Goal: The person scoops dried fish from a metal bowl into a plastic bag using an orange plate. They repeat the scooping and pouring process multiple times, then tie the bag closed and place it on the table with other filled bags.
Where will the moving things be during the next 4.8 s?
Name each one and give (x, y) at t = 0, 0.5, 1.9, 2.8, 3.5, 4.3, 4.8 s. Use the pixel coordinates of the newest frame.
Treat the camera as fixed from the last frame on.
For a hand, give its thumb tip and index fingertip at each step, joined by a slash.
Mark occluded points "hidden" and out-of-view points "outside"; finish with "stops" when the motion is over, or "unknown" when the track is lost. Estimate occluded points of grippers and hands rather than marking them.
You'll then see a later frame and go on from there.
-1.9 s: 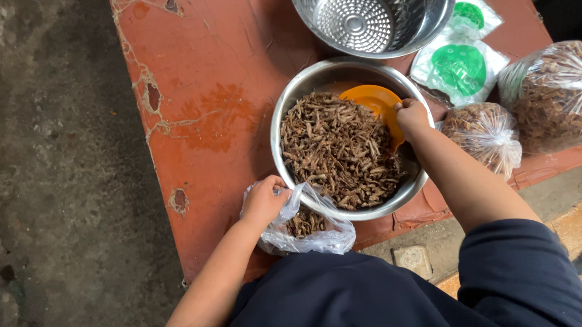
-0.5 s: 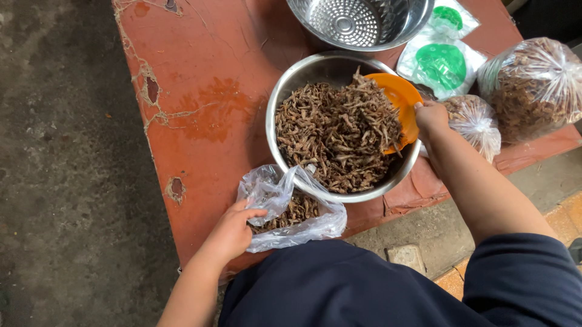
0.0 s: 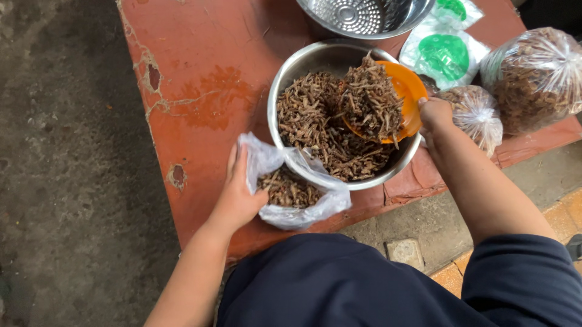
orange plastic plate: (389, 102) (362, 106) (323, 145) (290, 165) (367, 105) (322, 90) (360, 100)
clear plastic bag with handles: (293, 186) (300, 180) (297, 185) (289, 185) (291, 201) (284, 216) (284, 216)
left hand: (261, 191)/(240, 142) (277, 175)/(252, 128) (271, 168)/(252, 117) (256, 173)/(241, 116) (251, 206)/(259, 177) (251, 171)/(243, 161) (291, 147)/(293, 139)
right hand: (422, 98)/(418, 100) (399, 96)/(392, 98) (351, 131)/(347, 136) (315, 164)/(299, 137) (395, 112)/(396, 91) (346, 96)/(323, 92) (386, 103)/(367, 86)

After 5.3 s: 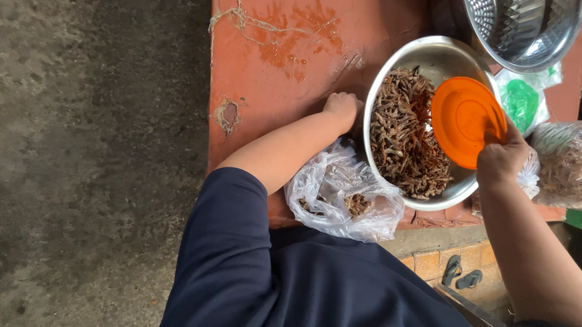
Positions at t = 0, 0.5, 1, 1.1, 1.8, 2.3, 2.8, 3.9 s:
orange plastic plate: (467, 122) (480, 128) (483, 129) (487, 126) (436, 115) (505, 126) (467, 152) (496, 117)
left hand: (350, 112)/(355, 110) (358, 110)/(356, 107) (355, 192)/(352, 191) (351, 190)/(347, 189) (353, 117)/(344, 117) (356, 119)/(356, 120) (361, 122)/(360, 123) (366, 128)/(364, 126)
right hand: (488, 138)/(495, 110) (501, 144)/(511, 121) (501, 149)/(517, 124) (504, 151)/(520, 123) (434, 148)/(410, 122) (531, 139)/(547, 114) (496, 152)/(501, 142) (522, 131)/(530, 123)

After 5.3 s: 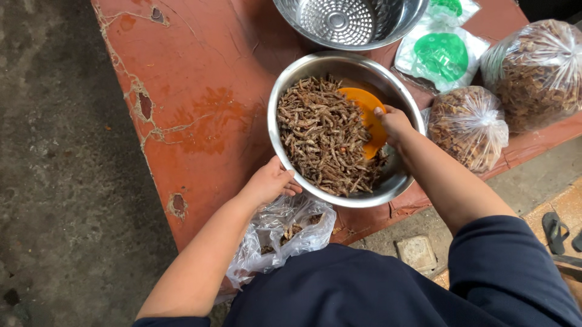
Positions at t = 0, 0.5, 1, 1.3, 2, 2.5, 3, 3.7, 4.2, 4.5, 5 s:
orange plastic plate: (364, 121) (363, 123) (370, 130) (372, 128) (358, 128) (352, 140) (351, 139) (301, 175) (300, 203) (304, 210) (295, 218)
metal bowl of dried fish: (346, 129) (344, 127) (341, 132) (339, 129) (336, 139) stops
clear plastic bag with handles: (282, 234) (282, 234) (282, 234) (282, 234) (282, 234) (276, 243) (278, 225) (286, 204) (281, 210) (279, 212) (276, 215)
left hand: (292, 171)/(292, 168) (292, 172)/(292, 167) (282, 173)/(283, 168) (276, 164)/(277, 160) (253, 274)/(239, 229) (238, 231)/(230, 231) (254, 160)/(253, 149) (246, 131)/(247, 115) (241, 134)/(242, 112) (254, 124)/(250, 108) (258, 126)/(258, 110)
right hand: (376, 106)/(372, 106) (373, 108)/(368, 110) (386, 114)/(381, 115) (393, 112)/(384, 115) (397, 109)/(387, 108) (394, 108)/(385, 107) (395, 106)/(385, 102) (356, 126)/(345, 123) (352, 141)/(341, 140) (348, 145)/(339, 146) (334, 147)/(328, 145)

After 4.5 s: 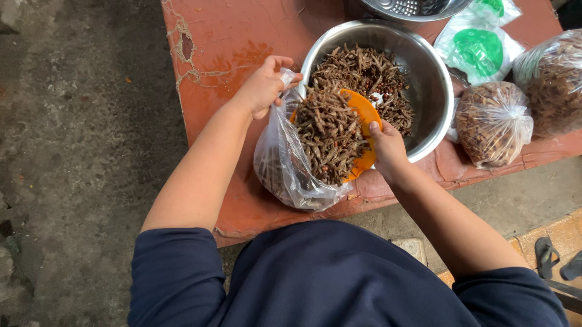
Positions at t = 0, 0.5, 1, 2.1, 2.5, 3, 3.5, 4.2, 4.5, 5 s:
orange plastic plate: (344, 134) (336, 136) (324, 125) (324, 112) (419, 114) (407, 103) stops
clear plastic bag with handles: (298, 166) (296, 166) (300, 161) (294, 159) (289, 157) (291, 148) (308, 153) (312, 168) (308, 174) (293, 170)
left hand: (293, 76)/(291, 62) (298, 77)/(300, 63) (281, 91)/(296, 70) (255, 90)/(259, 69) (247, 101)/(254, 83) (266, 101)/(248, 69) (277, 98)/(273, 99) (269, 113)/(272, 117) (261, 122)/(259, 127) (273, 175)/(261, 175)
right hand: (373, 121)/(363, 122) (360, 119)/(353, 118) (341, 102)/(339, 106) (360, 118)/(349, 90) (443, 115)/(453, 98) (346, 195)/(342, 157) (373, 186)/(366, 183) (386, 168)/(371, 163) (373, 176)/(363, 168) (307, 224)/(304, 218)

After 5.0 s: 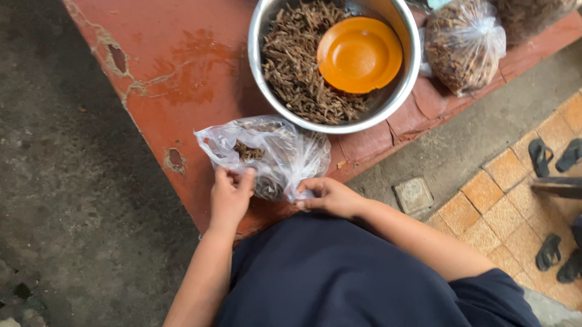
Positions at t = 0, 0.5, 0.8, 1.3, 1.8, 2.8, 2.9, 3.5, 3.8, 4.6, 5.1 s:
clear plastic bag with handles: (270, 156) (270, 152) (268, 153) (272, 160) (274, 165) (270, 176) (268, 175) (269, 158) (276, 151) (285, 150) (287, 135)
left hand: (252, 168)/(241, 171) (248, 160)/(242, 162) (234, 166)/(225, 169) (235, 167)/(230, 163) (230, 185)/(221, 177) (214, 173)/(211, 150) (210, 172)/(193, 152) (240, 171)/(240, 158) (232, 149)/(232, 142) (241, 145)/(229, 172) (227, 142)/(236, 135)
right hand: (300, 205)/(296, 200) (307, 201)/(302, 194) (348, 165)/(351, 153) (349, 160)/(353, 156) (288, 169)/(289, 160) (373, 126)/(371, 119) (391, 111)/(390, 106) (306, 161)/(294, 129) (322, 137)/(321, 137) (346, 130)/(337, 135) (348, 116)/(339, 117)

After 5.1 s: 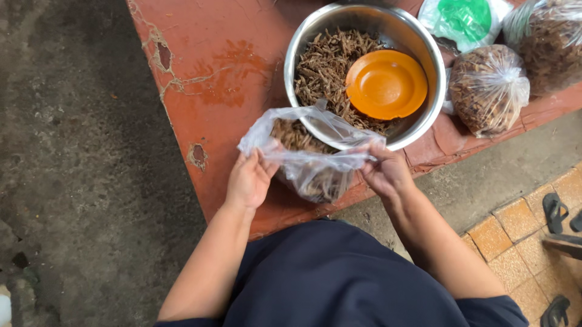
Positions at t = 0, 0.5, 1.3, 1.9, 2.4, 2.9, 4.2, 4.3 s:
orange plastic plate: (387, 84) (387, 84) (381, 83) (342, 26) (356, 91) (371, 33) (356, 69) (349, 73)
metal bowl of dried fish: (365, 77) (365, 77) (360, 87) stops
clear plastic bag with handles: (311, 153) (306, 165) (298, 179) stops
left hand: (253, 151)/(263, 145) (253, 160)/(261, 165) (276, 108)/(272, 104) (278, 118)/(274, 109) (281, 117)/(276, 109) (281, 120)/(280, 123) (297, 123)/(294, 121) (297, 124)/(295, 122)
right hand: (374, 143)/(364, 142) (369, 166)/(361, 169) (391, 94)/(403, 95) (354, 24)/(364, 28) (375, 112)/(351, 100) (389, 37)/(386, 21) (384, 70)/(382, 71) (381, 73)/(379, 73)

